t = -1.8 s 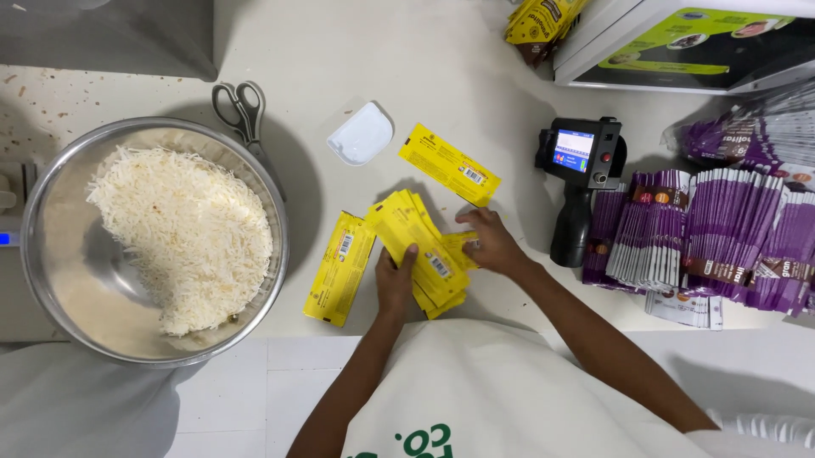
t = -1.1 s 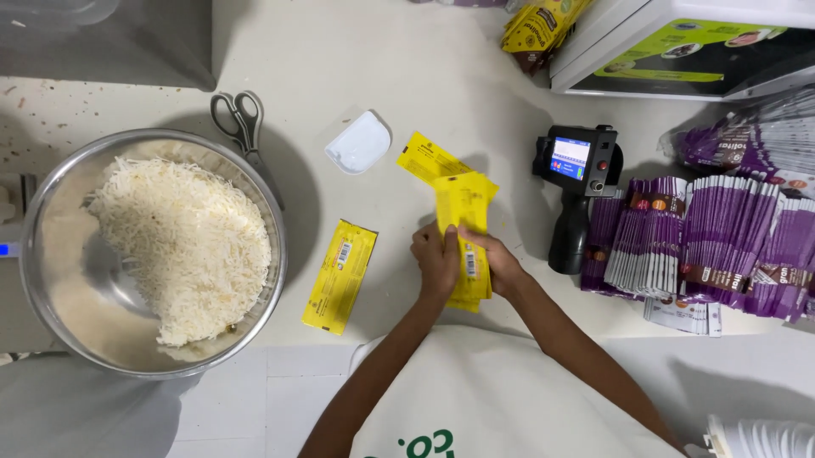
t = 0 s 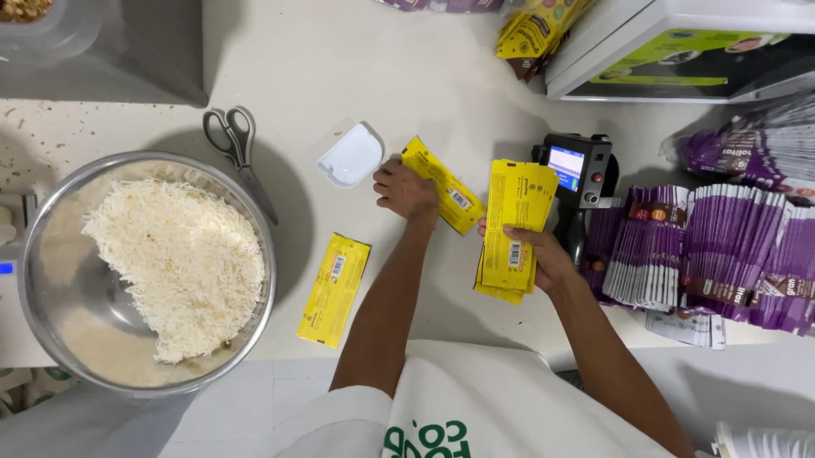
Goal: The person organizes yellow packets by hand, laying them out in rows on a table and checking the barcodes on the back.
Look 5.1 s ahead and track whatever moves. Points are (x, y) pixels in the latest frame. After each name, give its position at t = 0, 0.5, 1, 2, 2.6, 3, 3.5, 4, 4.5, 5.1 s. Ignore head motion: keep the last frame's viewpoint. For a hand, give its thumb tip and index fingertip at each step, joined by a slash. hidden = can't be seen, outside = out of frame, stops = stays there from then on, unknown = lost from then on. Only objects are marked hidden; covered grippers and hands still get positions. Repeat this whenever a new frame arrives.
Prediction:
stack of yellow packets: (516, 229) (510, 232) (510, 232) (535, 217) (510, 160) (495, 133) (515, 131) (560, 104) (544, 103) (531, 94)
yellow packet: (442, 186) (407, 223) stops
yellow packet: hidden hidden hidden hidden (424, 107) (407, 97) stops
yellow packet: hidden hidden hidden hidden hidden hidden hidden hidden (486, 119) (376, 70)
left hand: (427, 182)/(396, 169) (398, 221)/(372, 192) (445, 217)/(436, 218) (506, 198)/(495, 204) (415, 103)/(409, 104) (473, 123)/(462, 123) (479, 96)/(465, 96) (486, 99)/(479, 98) (471, 104)/(461, 107) (360, 57)/(349, 60)
right hand: (497, 220)/(493, 208) (489, 228)/(488, 213) (487, 229)/(492, 231) (513, 218)/(527, 214) (481, 154)/(489, 150) (469, 133)/(481, 134) (493, 125)/(507, 127) (536, 114)/(546, 111) (496, 106)/(515, 110) (500, 104)/(516, 100)

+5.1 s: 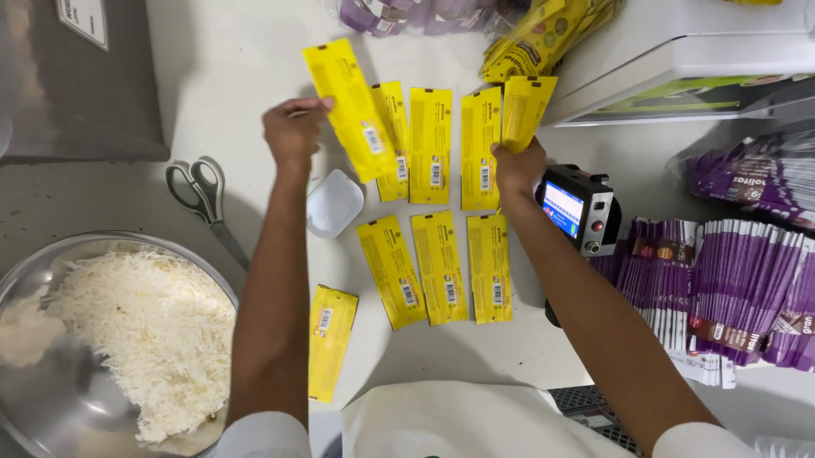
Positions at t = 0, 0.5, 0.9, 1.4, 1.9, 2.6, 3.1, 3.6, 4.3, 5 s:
stack of yellow packets: (522, 127) (485, 207) (439, 347) stops
yellow packet: (392, 142) (392, 142) (392, 142) (392, 142) (392, 142) (385, 139) (395, 137) (376, 128) stops
yellow packet: (350, 111) (312, 115) stops
left hand: (331, 102)/(319, 105) (290, 97)/(267, 97) (284, 164)/(283, 151) (285, 191)/(287, 177) (330, 150)/(325, 114) (373, 162)/(367, 121) (403, 161)/(372, 154) (379, 158)/(374, 126) (430, 184)/(431, 146) (408, 191)/(414, 147)
right hand: (488, 144)/(506, 138) (477, 227)/(483, 225) (437, 347)/(431, 321) (317, 255)/(331, 217) (354, 163)/(340, 136) (420, 161)/(392, 131) (434, 185)/(416, 136) (432, 183)/(402, 152) (475, 198)/(452, 165) (452, 208)/(425, 177)

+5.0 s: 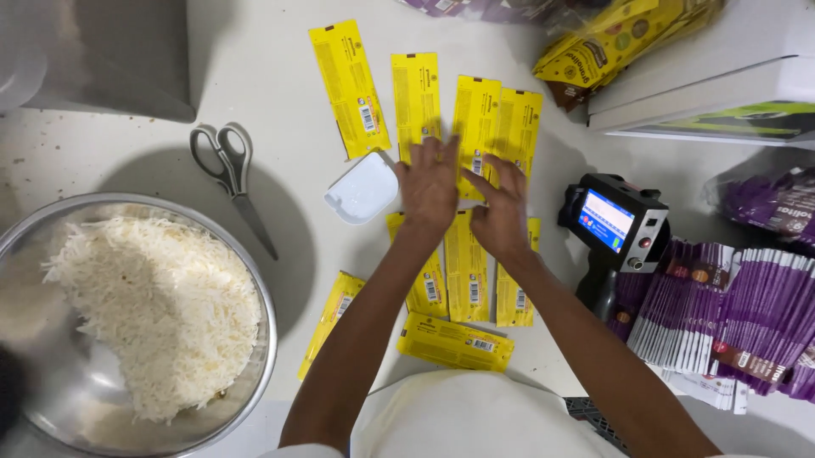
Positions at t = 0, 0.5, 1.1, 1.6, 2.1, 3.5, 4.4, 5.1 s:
left hand: (444, 185)/(455, 139) (360, 219)/(346, 180) (503, 193)/(517, 166) (510, 218)/(524, 188) (519, 305)/(533, 262) (388, 332)/(370, 300) (430, 313)/(429, 274) (473, 314)/(478, 271)
right hand: (486, 207)/(463, 172) (405, 223)/(376, 198) (535, 223)/(528, 181) (546, 274)/(537, 233) (546, 330)/(536, 289) (390, 229)/(382, 210) (460, 337)/(444, 305) (484, 328)/(477, 288)

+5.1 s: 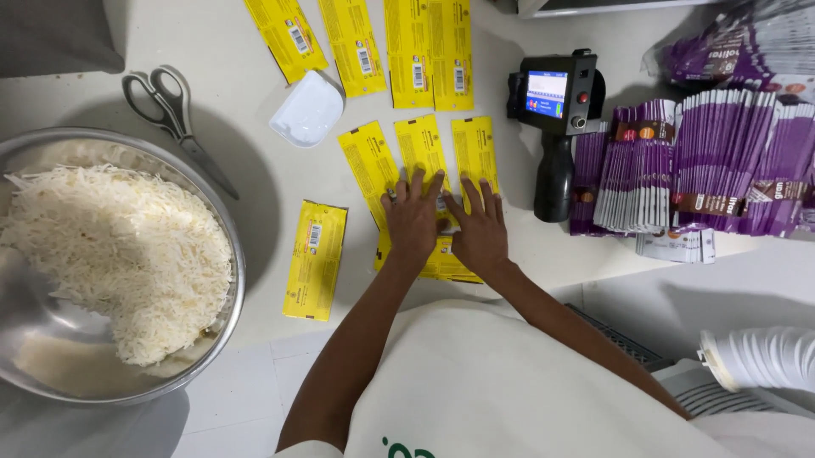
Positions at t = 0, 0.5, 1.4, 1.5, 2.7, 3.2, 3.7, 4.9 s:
left hand: (443, 221)/(439, 176) (442, 219)/(438, 175) (439, 215)/(439, 176) (431, 211)/(439, 172) (438, 217)/(443, 175) (434, 210)/(442, 173) (434, 209)/(441, 170) (447, 187)/(462, 186)
right hand: (457, 234)/(442, 195) (459, 235)/(443, 194) (466, 228)/(445, 189) (466, 248)/(448, 205) (472, 246)/(445, 204) (473, 246)/(447, 203) (468, 243)/(446, 200) (500, 197)/(499, 202)

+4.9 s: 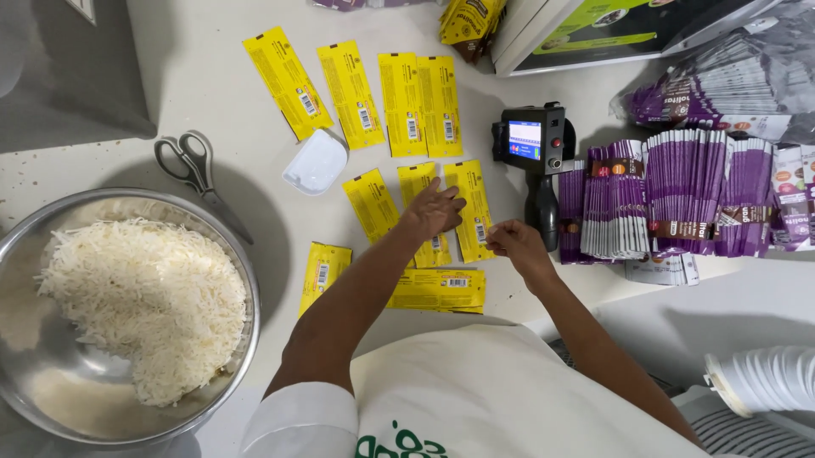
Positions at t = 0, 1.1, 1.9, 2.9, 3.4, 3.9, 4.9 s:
yellow packet: (424, 215) (433, 186) (413, 242) (319, 301) (308, 309) stops
left hand: (441, 223)/(454, 221) (431, 165)/(426, 165) (454, 216)/(449, 214) (303, 279)/(303, 286) (390, 246)/(384, 225) (402, 258)/(394, 216) (406, 249)/(394, 217)
right hand: (490, 230)/(489, 235) (444, 230)/(448, 222) (448, 225)/(440, 222) (393, 227)/(406, 219) (434, 233)/(429, 241) (418, 280)/(398, 244) (435, 302)/(406, 251)

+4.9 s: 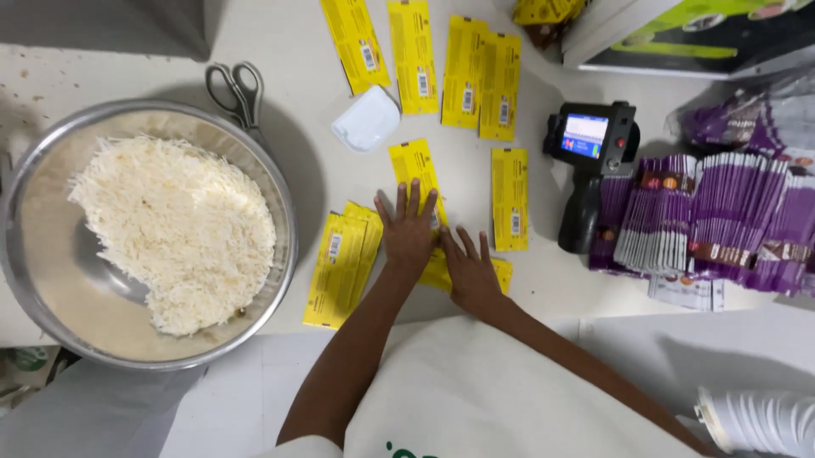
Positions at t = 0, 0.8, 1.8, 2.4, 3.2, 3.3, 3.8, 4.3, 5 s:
yellow packet: (419, 192) (419, 192) (419, 192) (434, 155) (427, 249) (425, 254) (327, 277) (330, 286) (328, 286)
yellow packet: (509, 200) (509, 200) (509, 200) (509, 200) (509, 200) (509, 200) (511, 198) (479, 196) (427, 178)
left hand: (440, 228)/(436, 193) (433, 218)/(434, 191) (428, 229)/(433, 186) (506, 202)/(495, 152) (468, 208)/(460, 215) (460, 213)/(456, 225) (347, 246)/(309, 242) (376, 233)/(348, 226) (457, 220)/(443, 173)
right hand: (462, 285)/(443, 229) (453, 265)/(431, 214) (437, 236)/(452, 229) (475, 198)/(470, 181) (467, 203)/(460, 225) (471, 202)/(463, 235) (497, 196)/(530, 191) (477, 194)/(481, 195) (486, 242)/(457, 202)

